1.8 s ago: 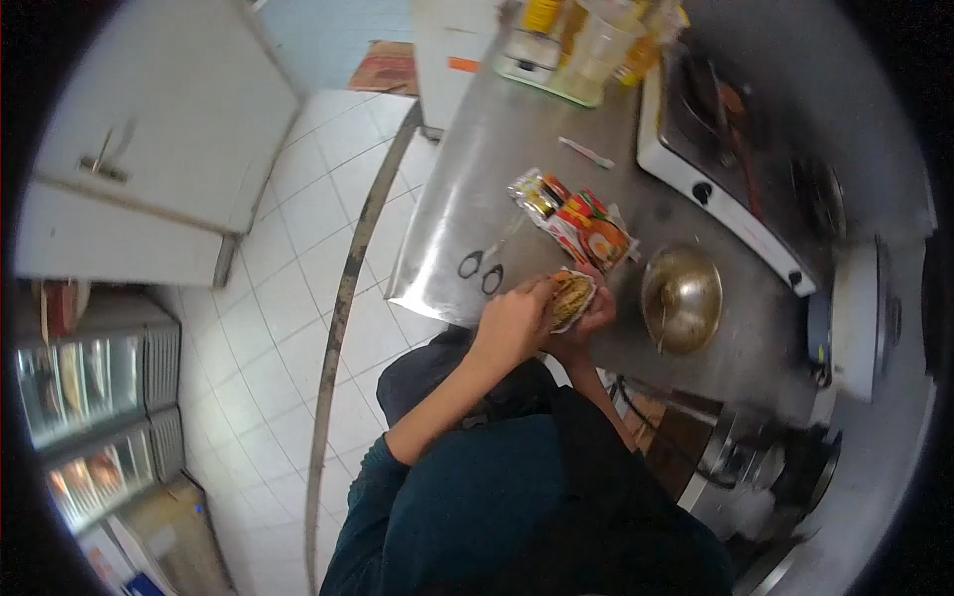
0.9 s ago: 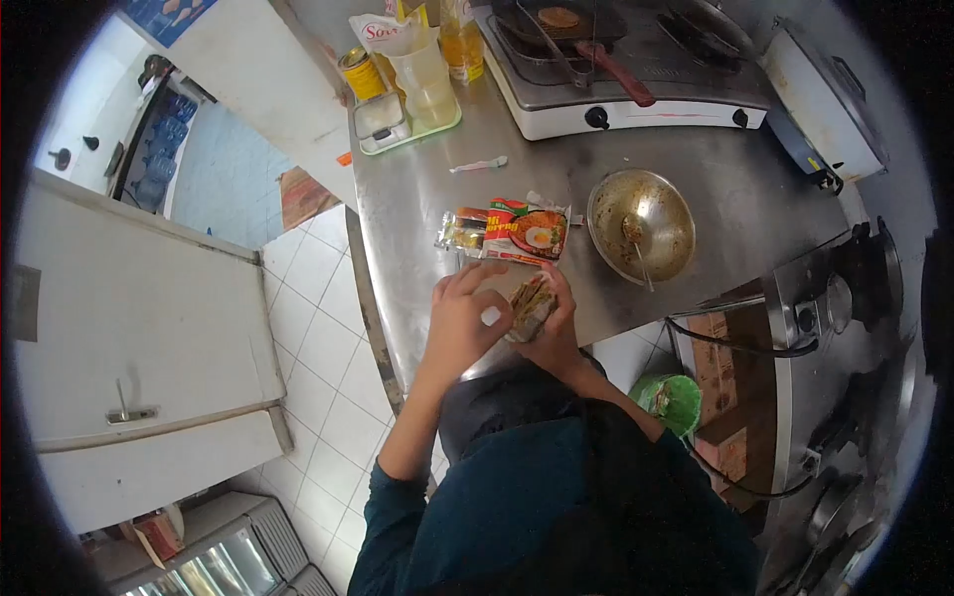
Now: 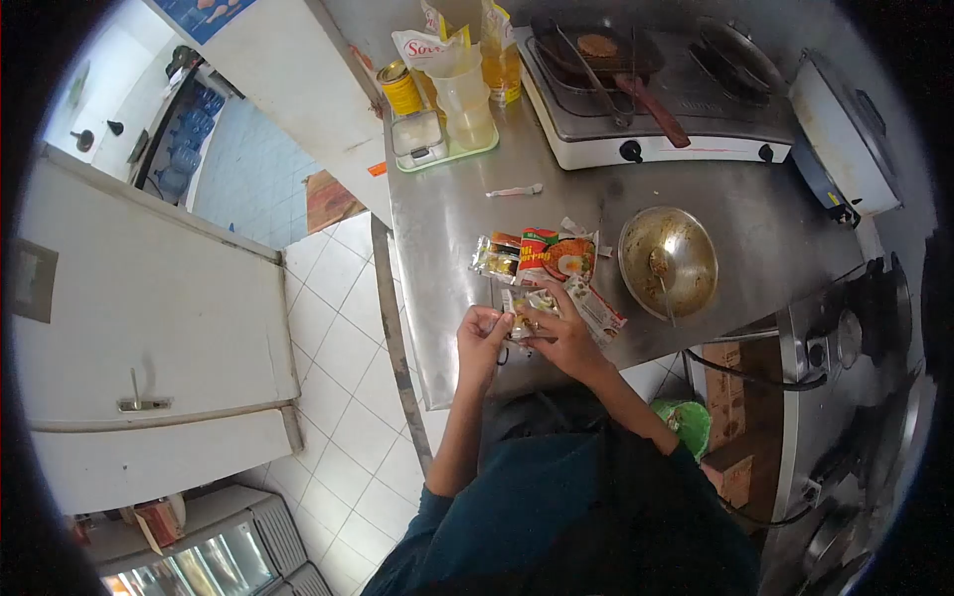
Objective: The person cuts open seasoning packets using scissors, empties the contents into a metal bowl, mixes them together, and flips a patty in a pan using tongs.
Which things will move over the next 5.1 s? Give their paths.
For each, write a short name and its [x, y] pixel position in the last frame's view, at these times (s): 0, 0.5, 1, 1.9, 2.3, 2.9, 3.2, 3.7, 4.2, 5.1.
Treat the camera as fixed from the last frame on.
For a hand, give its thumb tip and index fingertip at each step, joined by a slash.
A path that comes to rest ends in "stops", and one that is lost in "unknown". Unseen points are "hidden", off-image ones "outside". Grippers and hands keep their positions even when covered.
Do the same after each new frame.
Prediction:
black-handled scissors: [501, 352] [501, 352] [501, 352] [501, 352] [501, 352] [501, 352] [501, 352] hidden hidden [465, 342]
silver foil seasoning sachet: [528, 310] [566, 290] [549, 317] [587, 318] [608, 303] [534, 360] [492, 350] [482, 366] [510, 315] [574, 258]
silver foil seasoning sachet: [486, 256] [486, 256] [486, 255] [488, 292] [372, 383] [484, 312] hidden hidden hidden hidden
left hand: [507, 315]/[500, 317] [488, 291]/[475, 275] [467, 252]/[465, 244] [441, 320]/[446, 316] [414, 350]/[418, 354] [459, 307]/[456, 300] [491, 341]/[488, 321] [461, 364]/[458, 345] [485, 326]/[472, 311] [472, 376]/[458, 353]
right hand: [526, 342]/[520, 309] [579, 301]/[578, 290] [571, 326]/[567, 318] [601, 319]/[599, 308] [605, 325]/[611, 322] [543, 348]/[537, 331] [499, 333]/[502, 305] [479, 340]/[480, 327] [513, 321]/[493, 298] [569, 271]/[565, 255]

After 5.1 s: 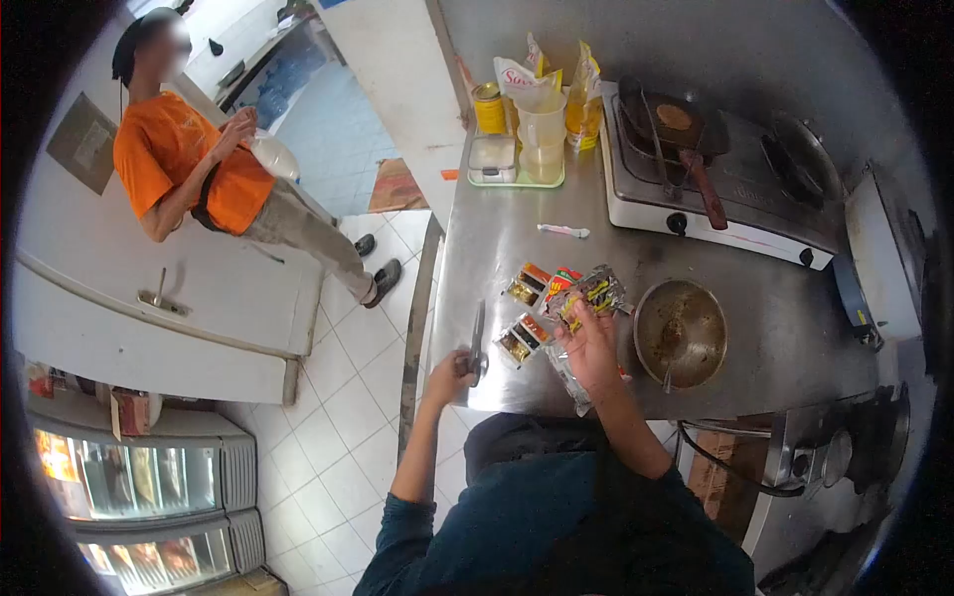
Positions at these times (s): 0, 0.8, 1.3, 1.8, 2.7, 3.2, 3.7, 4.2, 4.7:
black-handled scissors: [477, 346] [527, 302] [606, 333] [656, 331] [722, 349] [709, 387] [695, 402] [646, 394] [610, 383]
silver foil seasoning sachet: [589, 297] [593, 305] [670, 332] [701, 346] [746, 359] [749, 362] [739, 362] [702, 357] [652, 349]
left hand: [474, 379]/[468, 355] [559, 320]/[546, 297] [621, 349]/[618, 315] [669, 362]/[664, 332] [721, 380]/[723, 350] [712, 393]/[721, 352] [670, 417]/[701, 371] [624, 409]/[646, 374] [596, 399]/[612, 360]
right hand: [581, 306]/[582, 292] [564, 334]/[576, 303] [642, 352]/[659, 329] [675, 376]/[708, 340] [720, 386]/[742, 358] [726, 384]/[742, 362] [712, 384]/[728, 364] [679, 379]/[689, 363] [627, 375]/[635, 358]

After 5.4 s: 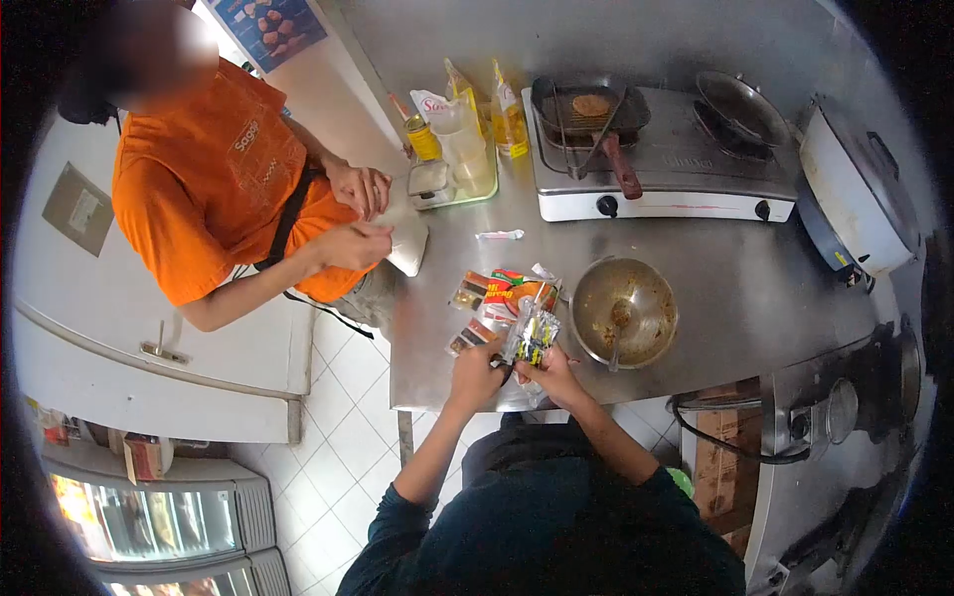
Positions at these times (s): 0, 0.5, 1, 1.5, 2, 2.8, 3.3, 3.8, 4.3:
black-handled scissors: [507, 346] [491, 332] [468, 333] stops
silver foil seasoning sachet: [532, 334] [536, 332] [519, 330] [621, 307] [692, 320] [685, 324] [674, 336] [644, 299] [629, 296]
left hand: [505, 364]/[505, 335] [493, 346]/[493, 336] [465, 349]/[463, 329] [580, 366]/[579, 333] [626, 371]/[624, 351] [603, 333]/[602, 330] [578, 333]/[584, 330] [572, 326]/[570, 316] [615, 300]/[622, 290]
right hand: [518, 363]/[524, 344] [528, 356]/[526, 351] [539, 357]/[526, 353] [630, 341]/[620, 332] [697, 351]/[686, 342] [687, 349]/[677, 342] [669, 355]/[667, 351] [650, 318]/[654, 298] [645, 304]/[641, 288]

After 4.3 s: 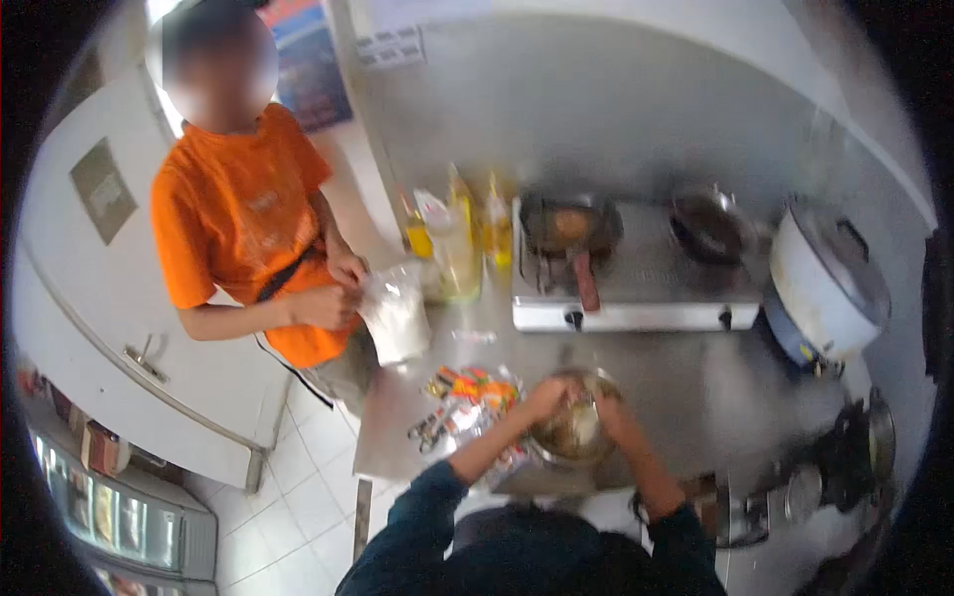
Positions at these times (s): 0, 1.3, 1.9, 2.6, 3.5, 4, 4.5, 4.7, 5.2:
silver foil seasoning sachet: [583, 399] [586, 397] [595, 397] [595, 397] [590, 395] [600, 412] [636, 592] outside hidden
left hand: [568, 402]/[576, 393] [563, 400]/[569, 391] [573, 408]/[579, 388] [579, 396]/[581, 391] [575, 392]/[578, 386] [588, 409]/[600, 399] [518, 425]/[521, 421] [542, 491]/[547, 492] [547, 545]/[555, 546]
right hand: [597, 407]/[596, 393] [608, 399]/[611, 396] [614, 401]/[618, 397] [607, 398]/[608, 390] [599, 403]/[603, 397] [609, 428]/[616, 419] [618, 595]/[620, 595] outside outside

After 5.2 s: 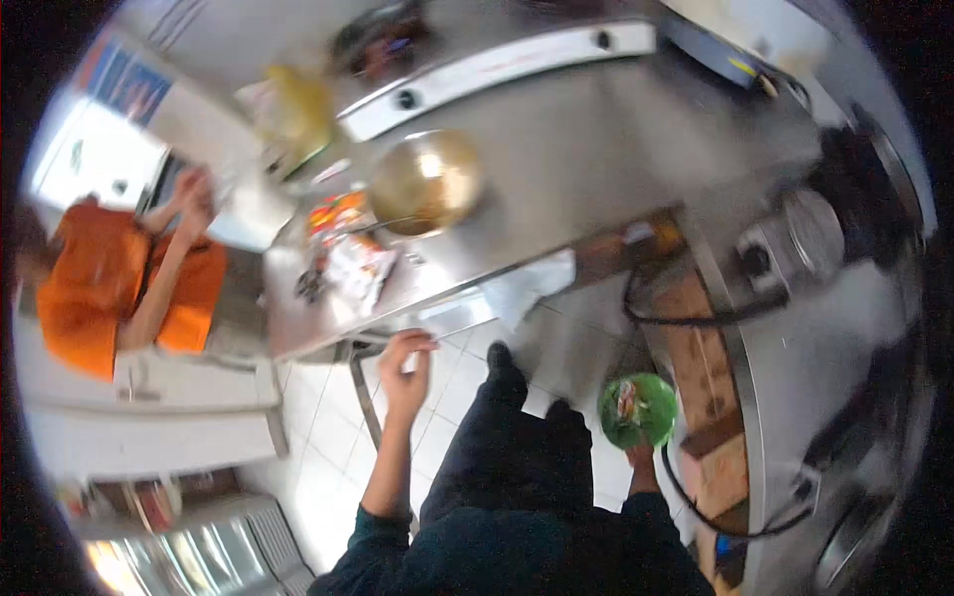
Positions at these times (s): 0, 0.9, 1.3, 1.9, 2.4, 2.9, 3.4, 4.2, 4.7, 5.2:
black-handled scissors: [282, 270] [282, 270] [282, 270] [282, 270] [282, 270] [282, 270] [282, 270] [309, 277] [283, 301] [292, 309]
opened noodle packet with white back: hidden [337, 264] [324, 263] [335, 270] [321, 271] [326, 256] [315, 229] [351, 213] stops
red Mi Goreng noodle packet: [337, 213] [337, 213] [337, 213] [337, 213] [348, 207] [303, 178] [333, 203] [350, 197] stops
orange and black sauce sachet: hidden [284, 247] [284, 247] [284, 247] [284, 247] [284, 247] [284, 247] [284, 247] [280, 274] [235, 231]
left hand: [423, 350]/[429, 346] [345, 264]/[315, 259] [304, 271]/[295, 265] [304, 252]/[315, 250] [323, 202]/[328, 207] [283, 174]/[281, 172] [305, 205]/[307, 202] [311, 294]/[294, 280] [285, 306]/[271, 299] [269, 241]/[270, 239]
right hand: [628, 432]/[629, 435] [343, 306]/[329, 260] [321, 295]/[335, 230] [330, 305]/[332, 237] [328, 300]/[318, 239] [320, 290]/[328, 224] [322, 251]/[317, 196] [325, 278]/[313, 256] [309, 298]/[303, 292] [280, 218]/[286, 186]

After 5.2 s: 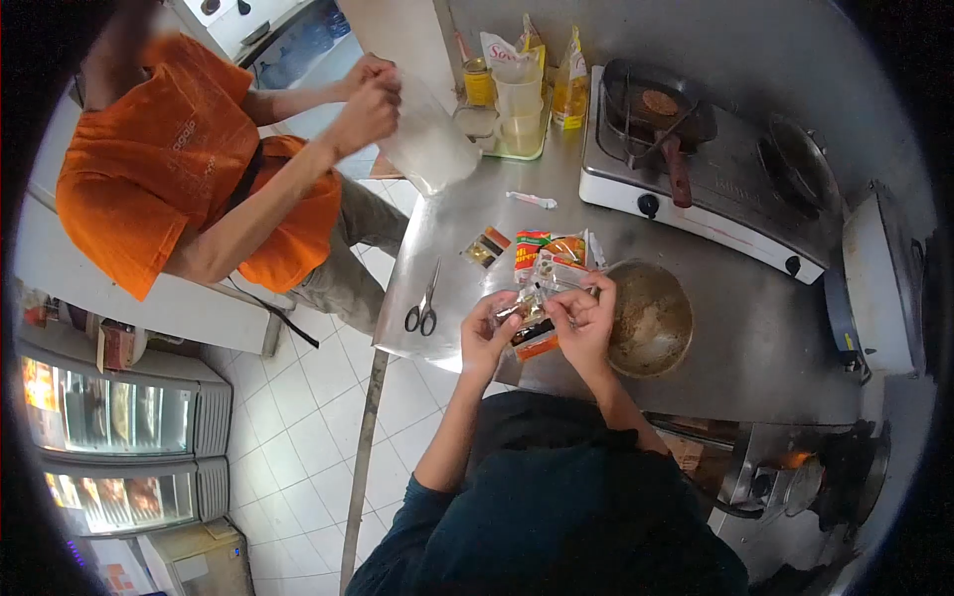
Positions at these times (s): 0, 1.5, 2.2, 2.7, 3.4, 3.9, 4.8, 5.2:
orange and black sauce sachet: [531, 325] [511, 379] [525, 409] [430, 385] [459, 309] [530, 332] [480, 282] [499, 287]
left hand: [516, 313]/[514, 306] [498, 363]/[498, 353] [517, 393]/[512, 381] [427, 371]/[425, 364] [463, 313]/[459, 302] [459, 300]/[452, 285] [422, 322]/[413, 301] [422, 329]/[425, 308]
right hand: [549, 306]/[576, 279] [525, 357]/[524, 354] [530, 376]/[537, 368] [443, 369]/[445, 342] [482, 315]/[475, 300] [554, 331]/[550, 320] [473, 309]/[517, 270] [471, 307]/[533, 275]

